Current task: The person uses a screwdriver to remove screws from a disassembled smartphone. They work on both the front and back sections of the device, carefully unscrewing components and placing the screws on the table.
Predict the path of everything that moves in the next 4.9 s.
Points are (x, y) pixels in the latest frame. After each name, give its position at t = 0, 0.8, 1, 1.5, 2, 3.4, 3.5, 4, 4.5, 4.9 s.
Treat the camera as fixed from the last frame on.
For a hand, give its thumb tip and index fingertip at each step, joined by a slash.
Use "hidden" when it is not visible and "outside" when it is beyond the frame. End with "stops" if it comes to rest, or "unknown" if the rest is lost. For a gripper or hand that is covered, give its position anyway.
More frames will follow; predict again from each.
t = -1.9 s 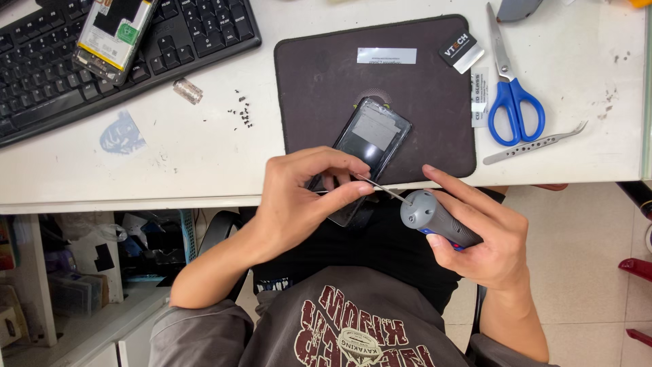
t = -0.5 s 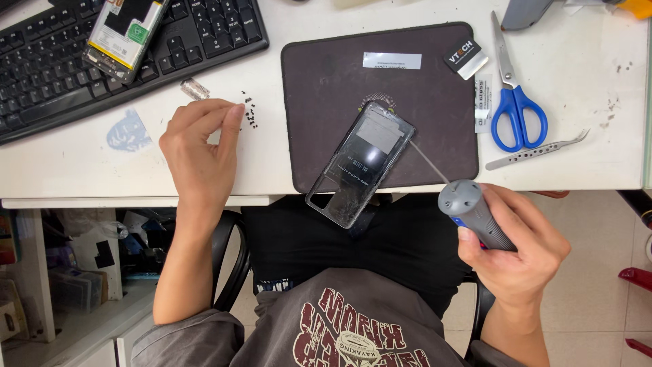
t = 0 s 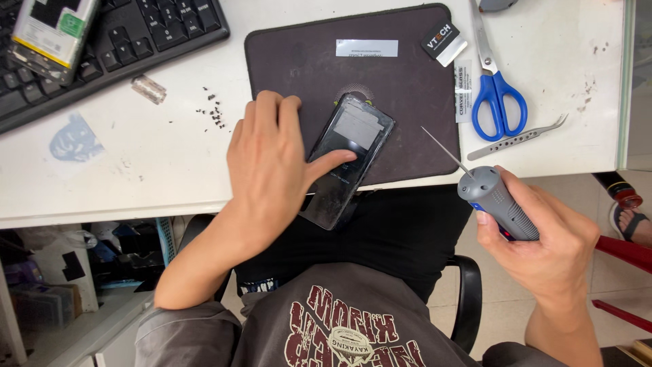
grey electric screwdriver: (492, 199) (455, 200) (457, 199) (456, 197) (448, 205) (438, 213) stops
black smartphone back cover: (344, 163) (330, 147) (329, 149) (330, 150) stops
left hand: (347, 154)/(293, 106) (354, 132)/(325, 115) (349, 134)/(327, 123) (347, 133)/(326, 123) (346, 132)/(331, 122) (346, 133)/(329, 123) (347, 133)/(330, 122) stops
right hand: (484, 207)/(503, 168) (449, 211)/(463, 172) (454, 210)/(466, 174) (452, 207)/(465, 169) (448, 220)/(459, 181) (435, 228)/(448, 189) (434, 228)/(448, 189) (435, 229)/(448, 191) (434, 228)/(447, 189) (432, 227)/(443, 189)

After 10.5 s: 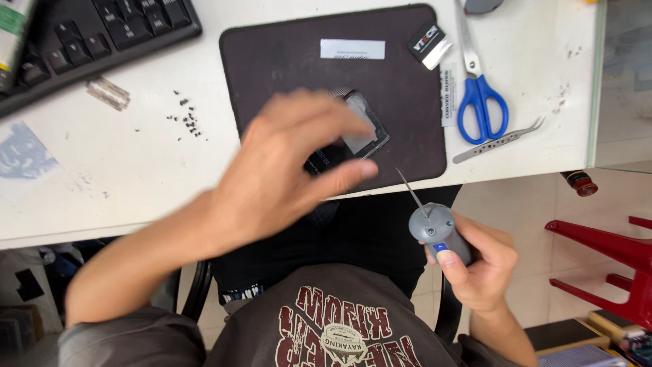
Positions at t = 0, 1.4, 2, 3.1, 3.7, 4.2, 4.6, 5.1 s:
grey electric screwdriver: (437, 230) (424, 233) (424, 226) (437, 220) (429, 214) (416, 224) stops
black smartphone back cover: (328, 146) (317, 154) (317, 154) (321, 148) (324, 146) stops
left hand: (367, 175)/(361, 136) (165, 143)/(164, 122) (161, 128)/(159, 115) (326, 168)/(300, 133) (325, 164)/(298, 145) (325, 163)/(298, 144) stops
right hand: (439, 245)/(435, 211) (427, 243)/(418, 211) (426, 236)/(419, 204) (433, 230)/(443, 193) (430, 227)/(437, 191) (414, 236)/(423, 200) stops

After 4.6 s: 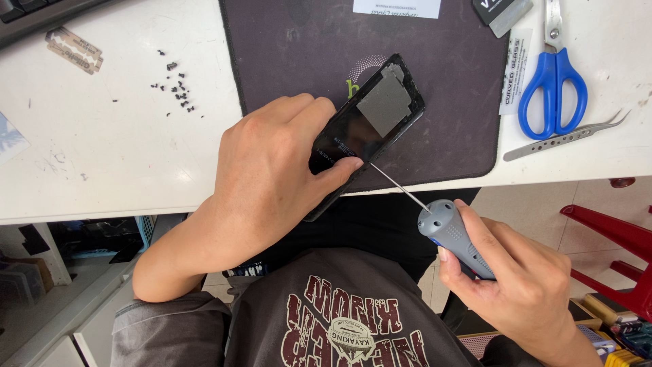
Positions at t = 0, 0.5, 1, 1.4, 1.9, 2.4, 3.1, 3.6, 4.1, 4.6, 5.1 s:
grey electric screwdriver: (450, 233) (449, 234) (455, 234) (452, 234) (452, 234) (439, 240) (442, 238) (439, 241) (438, 240) stops
right hand: (445, 246)/(461, 207) (445, 247)/(460, 208) (448, 248)/(464, 208) (448, 245)/(461, 206) (448, 246)/(463, 207) (437, 256)/(448, 215) (439, 251)/(452, 211) (438, 255)/(448, 215) (435, 256)/(447, 215) stops

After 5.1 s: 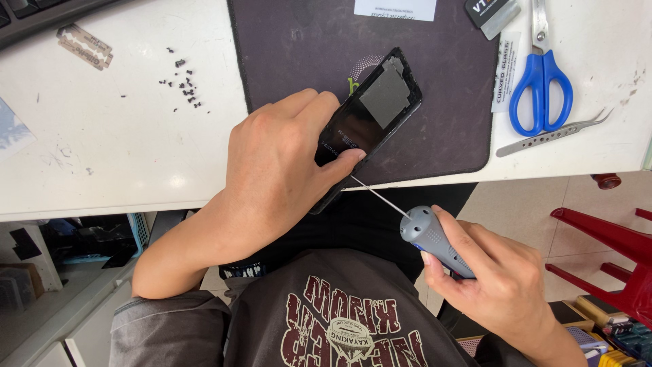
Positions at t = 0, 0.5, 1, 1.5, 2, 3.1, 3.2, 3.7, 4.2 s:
grey electric screwdriver: (431, 236) (434, 235) (432, 235) (433, 236) (438, 233) (449, 226) (449, 225) (444, 226) (451, 224)
right hand: (430, 252)/(439, 209) (432, 247)/(443, 206) (431, 248)/(440, 208) (432, 250)/(441, 208) (436, 246)/(447, 205) (445, 238)/(457, 197) (444, 239)/(456, 199) (440, 241)/(450, 200) (446, 239)/(459, 197)

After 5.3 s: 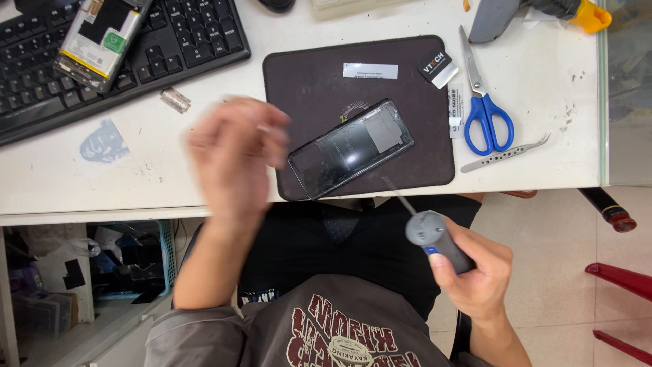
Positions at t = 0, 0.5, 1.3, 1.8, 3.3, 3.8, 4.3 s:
grey electric screwdriver: (434, 238) (456, 226) (445, 232) (435, 228) (430, 233) (422, 239) (409, 245)
black smartphone back cover: (350, 149) (350, 149) (361, 136) (358, 127) (350, 127) stops
left hand: (255, 101)/(272, 120) (223, 121)/(227, 100) (360, 155)/(330, 125) (362, 150)/(349, 125) (351, 154)/(338, 130) stops
right hand: (430, 248)/(439, 214) (454, 234)/(461, 205) (441, 242)/(452, 208) (433, 237)/(443, 203) (428, 244)/(435, 208) (421, 252)/(427, 218) (409, 259)/(413, 222)

